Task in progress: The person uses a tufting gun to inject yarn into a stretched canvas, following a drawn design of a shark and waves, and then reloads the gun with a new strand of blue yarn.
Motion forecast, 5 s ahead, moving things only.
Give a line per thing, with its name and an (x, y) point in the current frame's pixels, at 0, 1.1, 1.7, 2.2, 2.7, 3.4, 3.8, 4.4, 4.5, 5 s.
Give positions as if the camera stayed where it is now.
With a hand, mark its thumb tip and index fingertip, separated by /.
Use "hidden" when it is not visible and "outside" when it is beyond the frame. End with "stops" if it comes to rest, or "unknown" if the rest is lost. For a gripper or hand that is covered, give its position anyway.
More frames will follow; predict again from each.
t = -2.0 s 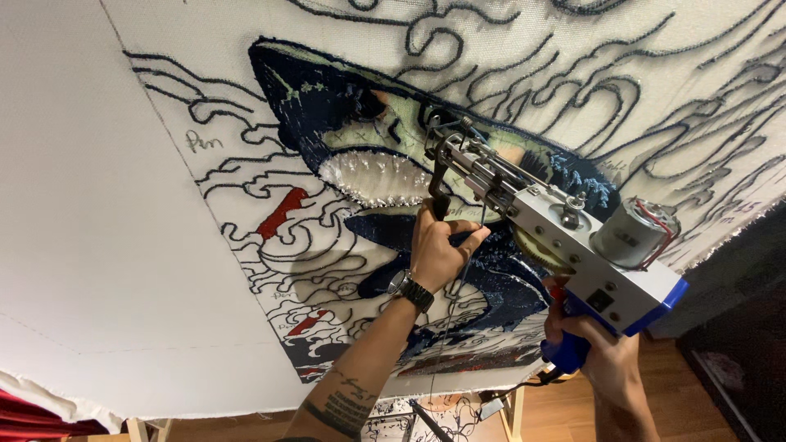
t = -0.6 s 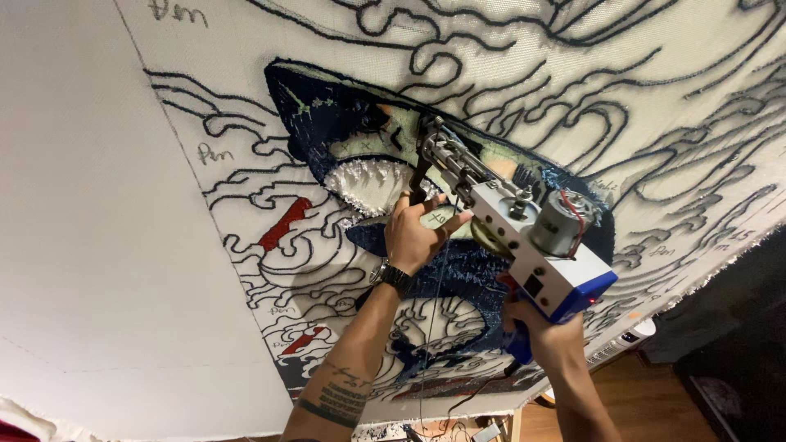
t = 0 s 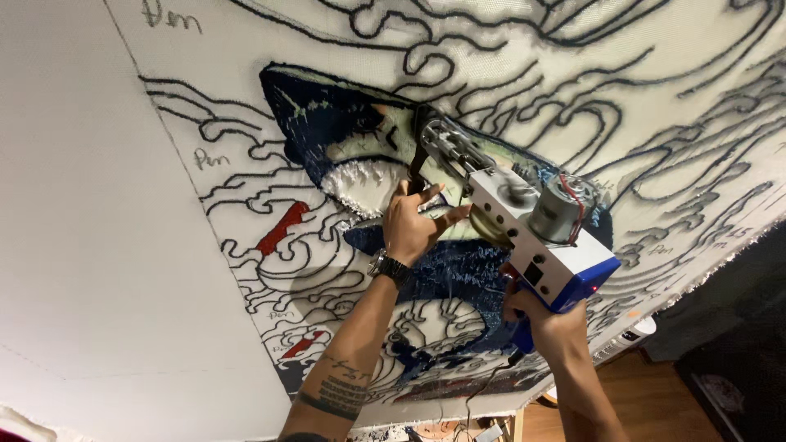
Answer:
silver and blue tufting gun: (522, 225) (569, 270) (554, 257) (521, 241) (511, 238) (521, 226) (542, 237) (580, 267) (576, 268) (561, 253)
left hand: (464, 210)/(438, 188) (495, 246)/(489, 244) (484, 239)/(475, 238) (463, 222)/(456, 214) (455, 212)/(435, 212) (467, 205)/(443, 189) (476, 218)/(459, 211) (489, 234)/(481, 225) (487, 237)/(481, 229) (477, 236)/(471, 229)
right hand: (509, 296)/(507, 275) (574, 354)/(555, 315) (550, 334)/(543, 298) (505, 312)/(505, 291) (493, 308)/(488, 294) (506, 296)/(503, 278) (534, 315)/(520, 280) (582, 358)/(567, 313) (577, 356)/(565, 310) (555, 335)/(544, 298)

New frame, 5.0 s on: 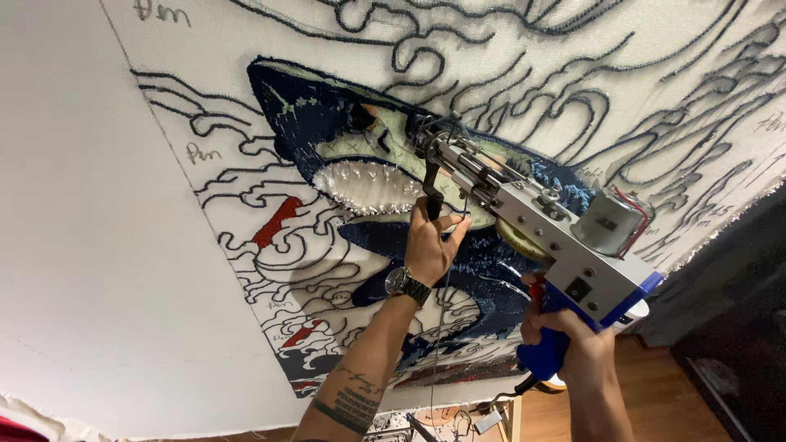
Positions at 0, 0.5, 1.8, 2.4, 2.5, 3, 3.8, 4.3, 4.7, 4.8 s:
silver and blue tufting gun: (549, 237) (526, 220) (506, 214) (566, 252) (577, 263) (552, 241) (486, 222) (502, 216) stops
left hand: (469, 223)/(463, 216) (467, 215)/(456, 207) (454, 191)/(429, 197) (482, 218)/(473, 217) (493, 224)/(486, 220) (479, 215)/(475, 211) (446, 205)/(428, 194) (435, 188)/(411, 210) (451, 184)/(426, 184) (454, 189)/(428, 192)
right hand: (541, 316)/(532, 281) (512, 300)/(513, 279) (486, 284)/(482, 268) (562, 335)/(542, 297) (575, 343)/(554, 304) (543, 316)/(538, 278) (479, 303)/(489, 298) (485, 290)/(465, 262) (482, 283)/(479, 265) (485, 286)/(478, 265)

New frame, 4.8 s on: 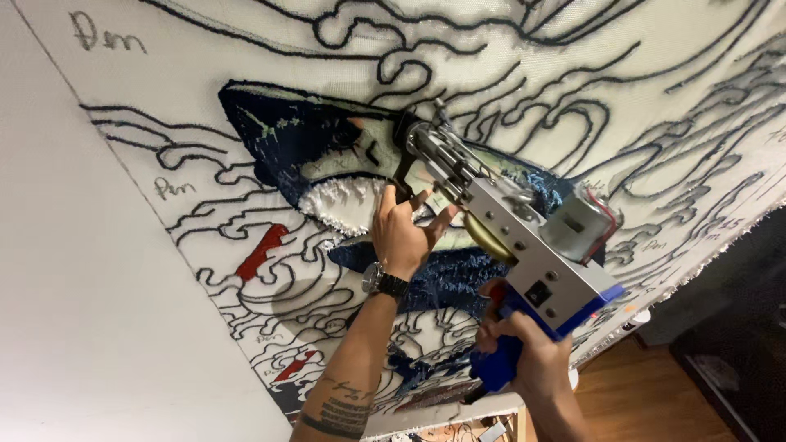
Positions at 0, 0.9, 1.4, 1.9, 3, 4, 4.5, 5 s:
silver and blue tufting gun: (512, 236) (601, 291) (571, 300) (567, 296) (537, 259) (493, 265) (493, 259) (505, 252)
left hand: (454, 211)/(425, 214) (507, 257)/(499, 251) (484, 266)/(478, 263) (479, 262)/(473, 260) (465, 238)/(460, 238) (423, 221)/(408, 222) (435, 221)/(414, 216) (443, 217)/(414, 216)
right hand: (497, 324)/(488, 299) (605, 369)/(575, 339) (572, 383)/(552, 344) (566, 378)/(554, 341) (525, 343)/(516, 318) (490, 335)/(499, 334) (487, 333)/(505, 323) (491, 324)/(487, 300)

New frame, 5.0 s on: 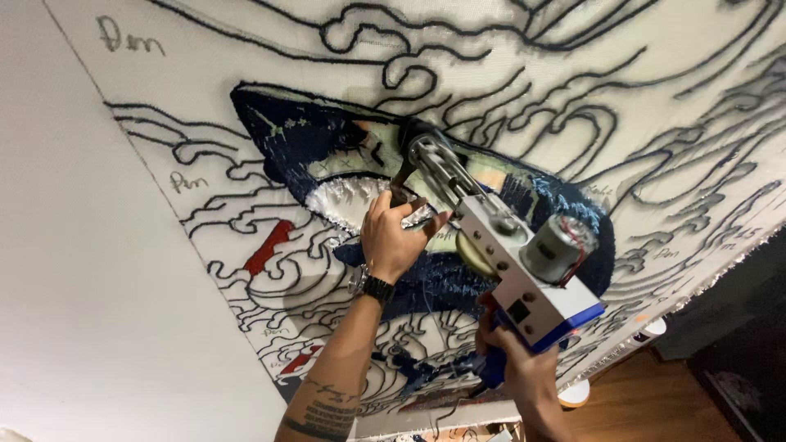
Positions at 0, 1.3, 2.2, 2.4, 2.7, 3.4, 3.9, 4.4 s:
silver and blue tufting gun: (506, 255) (623, 301) (607, 293) (600, 285) (592, 292) (581, 300) (578, 304) (584, 311)
left hand: (447, 219)/(419, 218) (416, 177)/(405, 169) (403, 169)/(401, 163) (431, 200)/(425, 197) (504, 278)/(474, 249) (499, 278)/(493, 275) (512, 287)/(488, 273) (526, 286)/(506, 274)
right hand: (489, 326)/(487, 301) (641, 397)/(606, 341) (629, 381)/(607, 343) (622, 373)/(598, 333) (611, 375)/(584, 333) (603, 385)/(564, 345) (600, 388)/(576, 361) (587, 399)/(594, 370)

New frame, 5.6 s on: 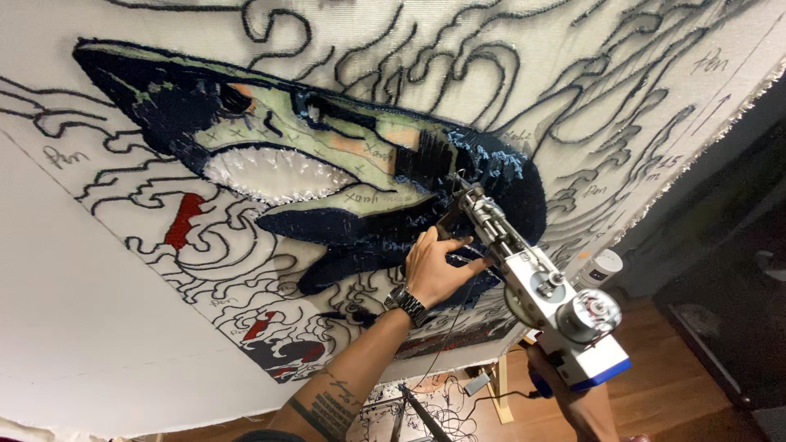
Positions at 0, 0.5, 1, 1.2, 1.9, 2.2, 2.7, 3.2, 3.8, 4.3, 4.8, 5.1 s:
silver and blue tufting gun: (538, 282) (539, 287) (538, 287) (536, 281) (529, 275) (527, 270) (496, 261) (491, 252) (494, 250) (494, 246) stops
left hand: (490, 262)/(469, 243) (487, 262)/(466, 241) (488, 260)/(471, 241) (486, 258)/(470, 240) (479, 254)/(465, 238) (481, 250)/(464, 234) (460, 234)/(445, 227) (452, 226)/(442, 221) (451, 225)/(440, 214) (450, 223)/(440, 209) stops
right hand: (530, 347)/(536, 349) (524, 344)/(529, 343) (527, 354)/(525, 335) (527, 351)/(524, 331) (522, 339)/(524, 321) (522, 336)/(523, 314) (510, 317)/(516, 315) (509, 306)/(508, 292) (508, 308)/(511, 295) stops

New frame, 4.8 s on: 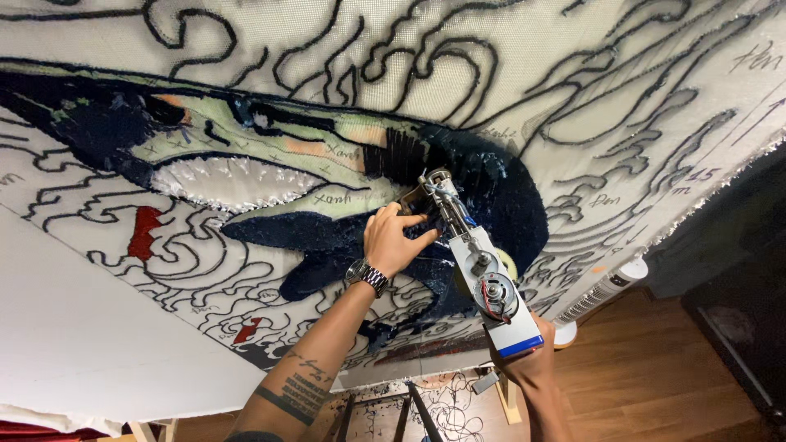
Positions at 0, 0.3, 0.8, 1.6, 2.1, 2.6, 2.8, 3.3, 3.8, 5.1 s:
silver and blue tufting gun: (479, 262) (482, 258) (485, 256) (486, 251) (490, 248) (491, 248) (492, 247) (493, 243) (484, 243) (488, 229)
left hand: (434, 235)/(425, 219) (435, 234)/(425, 218) (435, 230)/(425, 215) (437, 227)/(423, 212) (438, 227)/(425, 211) (440, 221)/(427, 205) (439, 222)/(426, 205) (440, 219)/(426, 205) (436, 219)/(425, 202) (444, 214)/(425, 195)
right hand: (500, 328)/(507, 312) (501, 326)/(510, 310) (493, 325)/(504, 308) (492, 326)/(504, 309) (495, 322)/(506, 311) (491, 322)/(503, 307) (490, 321)/(502, 308) (490, 317)/(504, 301) (492, 312)/(505, 305) (511, 304)/(522, 299)

